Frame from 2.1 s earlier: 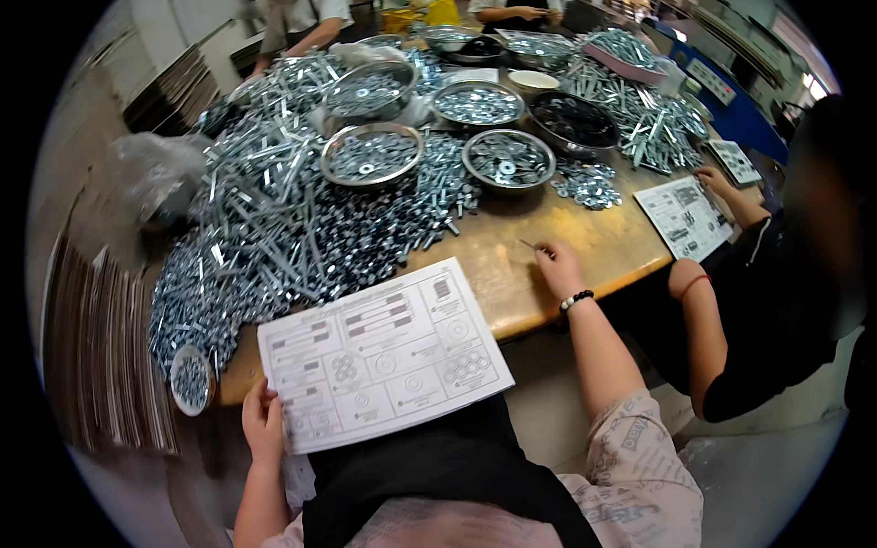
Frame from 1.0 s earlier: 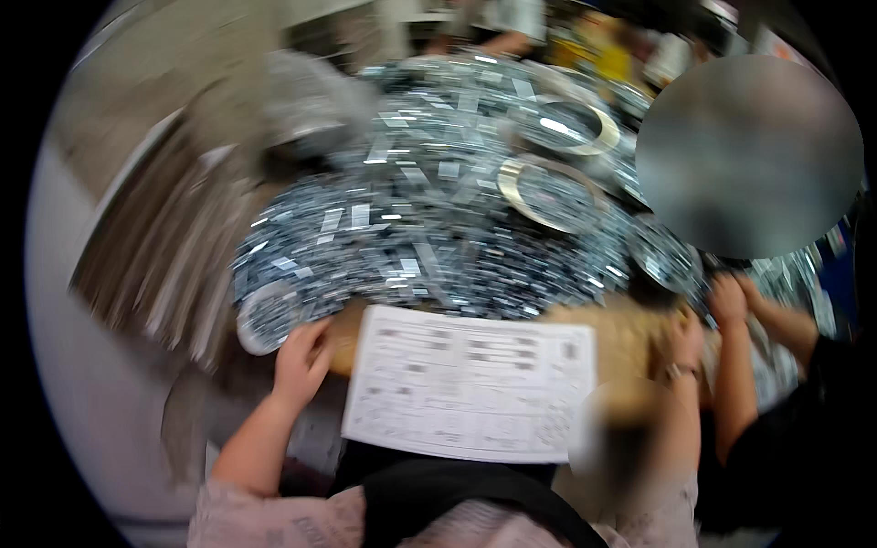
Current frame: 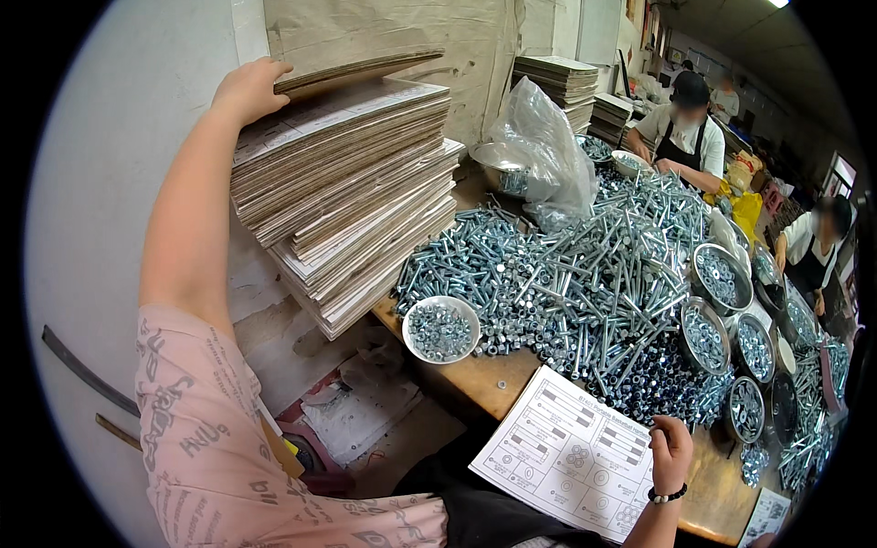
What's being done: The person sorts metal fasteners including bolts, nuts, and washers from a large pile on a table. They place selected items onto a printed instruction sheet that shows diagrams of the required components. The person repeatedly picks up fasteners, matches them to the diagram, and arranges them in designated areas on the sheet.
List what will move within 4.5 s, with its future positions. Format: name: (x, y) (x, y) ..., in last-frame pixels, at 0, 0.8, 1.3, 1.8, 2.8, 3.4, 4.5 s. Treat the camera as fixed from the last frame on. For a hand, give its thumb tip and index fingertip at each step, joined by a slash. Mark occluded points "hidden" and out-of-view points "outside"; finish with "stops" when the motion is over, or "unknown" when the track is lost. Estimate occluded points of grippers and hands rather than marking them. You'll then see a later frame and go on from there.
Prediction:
bundle of printed instruction sheets: (356, 68) (381, 66) (598, 461) (583, 459) stops
stack of silver nuts: hidden hidden hidden hidden (713, 491) (705, 499) (544, 470)
left hand: (281, 106)/(286, 73) (283, 99)/(298, 73) (522, 474)/(549, 465) (515, 421)/(514, 382) (558, 423)/(580, 400) (555, 420)/(578, 399) (506, 414)/(516, 390)
right hand: (653, 435)/(655, 425) (673, 444)/(675, 433) (722, 487)/(707, 472) (674, 483)/(676, 472) (628, 460)/(634, 446) (698, 502)/(712, 499) (540, 473)/(550, 471)

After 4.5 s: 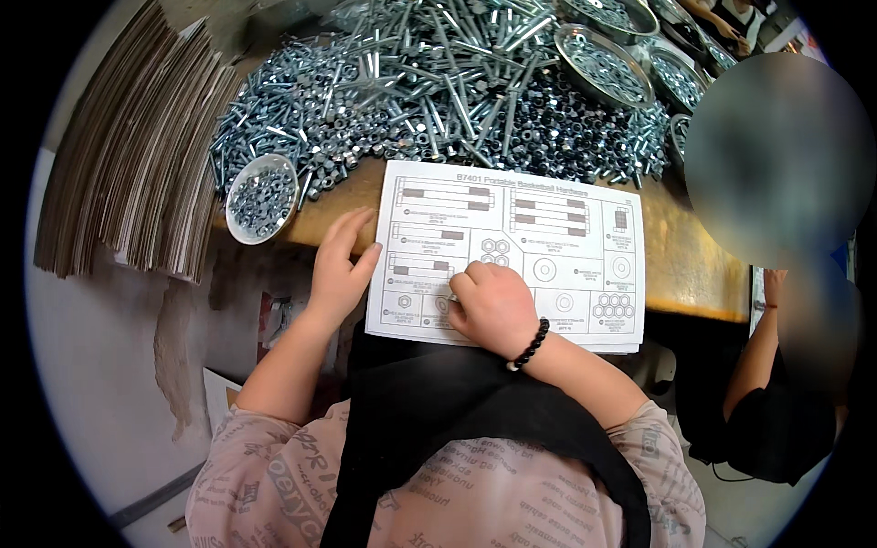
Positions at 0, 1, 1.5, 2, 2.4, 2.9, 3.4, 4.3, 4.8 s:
bunch of long silver bolts: hidden hidden hidden hidden hidden hidden hidden (543, 112) (607, 181)
bunch of long silver bolts: hidden hidden hidden hidden hidden hidden hidden (376, 62) (437, 83)
left hand: (377, 249)/(372, 214) (386, 274)/(382, 245) (305, 213)/(299, 188) (283, 178)/(284, 173) (398, 291)/(401, 283) (404, 279)/(412, 269) (365, 95)/(368, 82) (368, 87)/(366, 81) (405, 81)/(415, 73)
right hand: (457, 302)/(465, 295) (443, 316)/(456, 296) (492, 278)/(501, 254) (511, 269)/(520, 251) (519, 272)/(526, 257) (521, 259)/(526, 244) (463, 125)/(482, 119) (530, 116)/(524, 115) (608, 168)/(594, 166)

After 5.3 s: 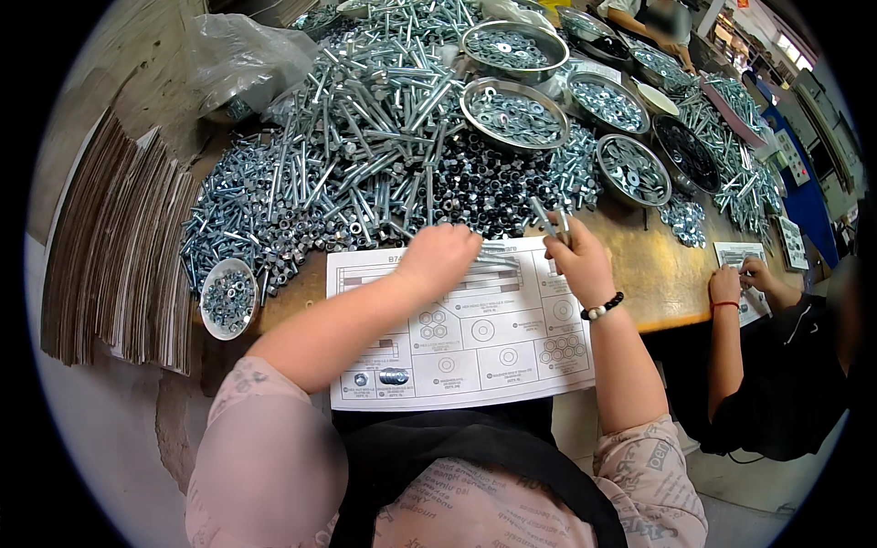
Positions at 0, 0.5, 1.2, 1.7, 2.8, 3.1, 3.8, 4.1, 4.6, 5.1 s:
bunch of long silver bolts: (551, 223) (473, 291) (470, 286) (493, 283) (501, 285) stops
bunch of long silver bolts: (495, 255) (472, 273) (475, 262) (494, 264) (514, 267) stops
pair of short silver bolts: hidden hidden hidden hidden (567, 202) (574, 224) (558, 251) (560, 266) stops
left hand: (457, 252)/(471, 239) (443, 305)/(447, 274) (460, 309)/(462, 257) (476, 302)/(477, 262) (480, 301)/(474, 264) (478, 301)/(474, 263) (480, 301)/(477, 264) (480, 302)/(476, 264) (543, 287)/(540, 262) (520, 241)/(517, 219)
right hand: (544, 240)/(547, 221) (501, 278)/(494, 267) (490, 301)/(488, 268) (551, 243)/(525, 229) (559, 205)/(566, 201) (568, 229)/(575, 227) (543, 246)/(556, 248) (562, 248)/(571, 250) (564, 252)/(564, 252) (568, 239)/(571, 229)

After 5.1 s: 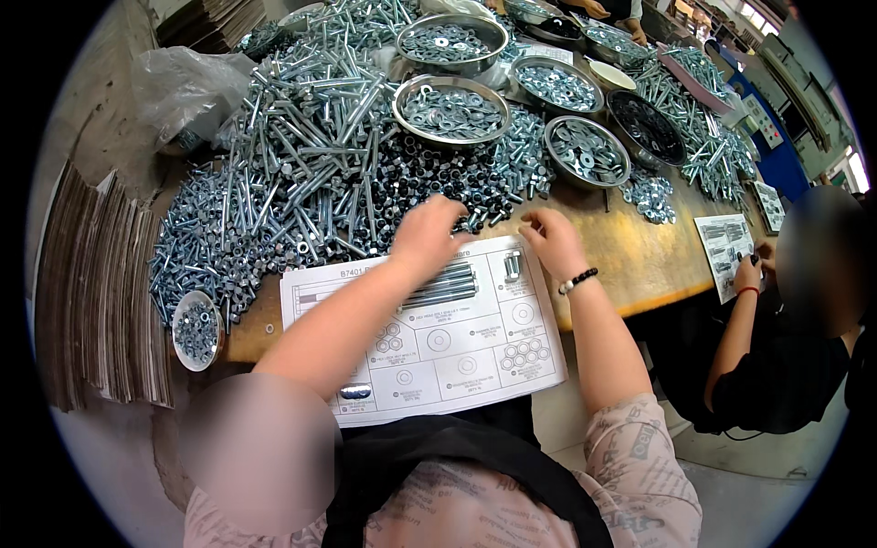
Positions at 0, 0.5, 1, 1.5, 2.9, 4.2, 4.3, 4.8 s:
pair of black-topped lock nuts: hidden hidden (485, 191) (505, 342) (514, 360) stops
pair of black-topped lock nuts: hidden (501, 200) (508, 196) (539, 337) (539, 354) stops
pair of black-topped lock nuts: hidden hidden hidden hidden hidden (468, 214) (466, 222) (491, 332)
black-topped lock nut: hidden hidden hidden hidden hidden (479, 215) (483, 214) (535, 327)
left hand: (468, 241)/(463, 217) (471, 207)/(474, 199) (472, 203)/(475, 196) (496, 352)/(503, 333) (497, 350)/(512, 337) (464, 218)/(469, 208) (470, 234)/(476, 223) (489, 343)/(495, 326)
right hand: (520, 231)/(523, 220) (497, 211)/(504, 193) (504, 208)/(509, 195) (543, 342)/(536, 335) (546, 343)/(544, 321) (483, 221)/(483, 219) (485, 222)/(487, 218) (536, 338)/(536, 325)

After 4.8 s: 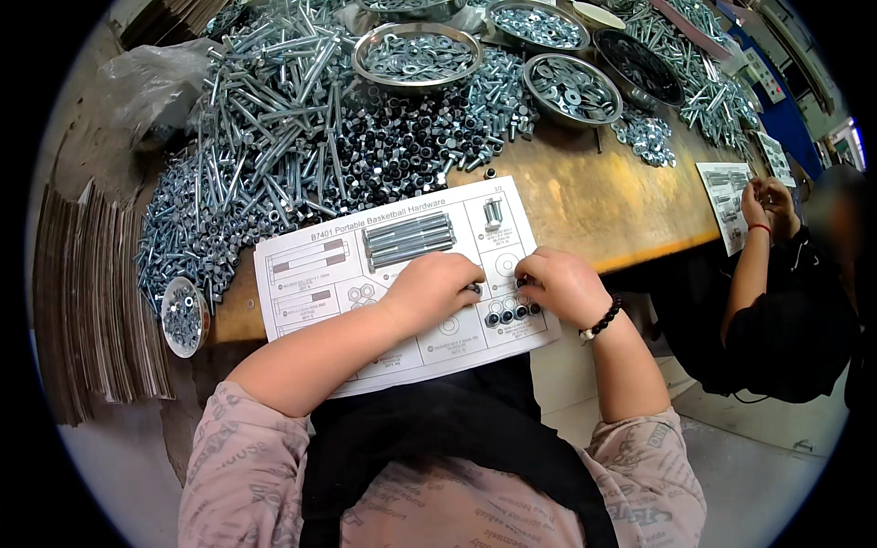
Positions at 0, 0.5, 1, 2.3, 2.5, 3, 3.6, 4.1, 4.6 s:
pair of black-topped lock nuts: (474, 288) (496, 292) (499, 304) stops
black-topped lock nut: (523, 281) (521, 287) (522, 299) stops
pair of large silver nuts: hidden hidden hidden hidden hidden (252, 218) (326, 266) (346, 297) (347, 297)
pair of large silver nuts: hidden hidden hidden hidden hidden (266, 217) (366, 289) (380, 293) (372, 299)
left hand: (473, 300)/(479, 282) (485, 300)/(493, 286) (468, 289)/(490, 275) (228, 278)/(217, 256) (240, 250)/(239, 230) (254, 230)/(255, 222) (316, 273)/(315, 257) (343, 313)/(344, 281) (345, 316)/(348, 283)
right hand: (525, 292)/(524, 278) (533, 290)/(524, 279) (536, 286)/(529, 279) (366, 255)/(361, 245) (307, 233)/(300, 224) (282, 220)/(280, 219) (375, 291)/(369, 283) (398, 306)/(388, 283) (377, 312)/(385, 296)

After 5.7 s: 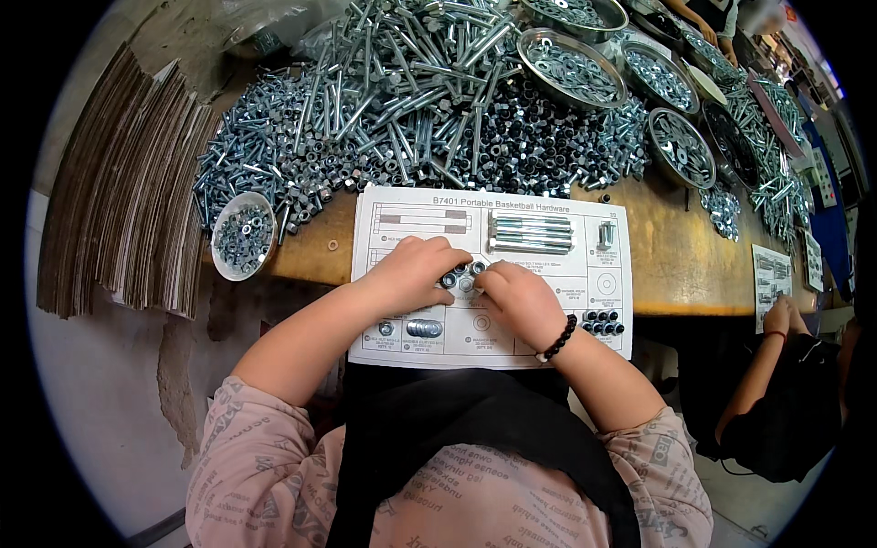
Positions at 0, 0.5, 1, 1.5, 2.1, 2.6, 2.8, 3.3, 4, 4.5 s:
medium silver bolt: hidden hidden hidden hidden hidden (382, 220) (377, 258) (403, 288) stops
medium silver bolt: hidden hidden hidden hidden hidden (398, 258) (394, 296) (398, 298) stops
left hand: (448, 296)/(467, 262) (463, 298)/(468, 264) (455, 285)/(453, 247) (245, 175)/(248, 151) (232, 141)/(232, 137) (384, 240)/(389, 237) (374, 268)/(375, 254) (391, 307)/(399, 282) (377, 295)/(377, 263) (356, 275)/(355, 259)
right hand: (482, 303)/(481, 286) (483, 298)/(486, 264) (494, 291)/(502, 255) (521, 282)/(519, 253) (485, 279)/(486, 257) (421, 279)/(427, 267) (433, 298)/(439, 291) (446, 304)/(449, 292) (628, 211)/(632, 201) (594, 105)/(605, 104)

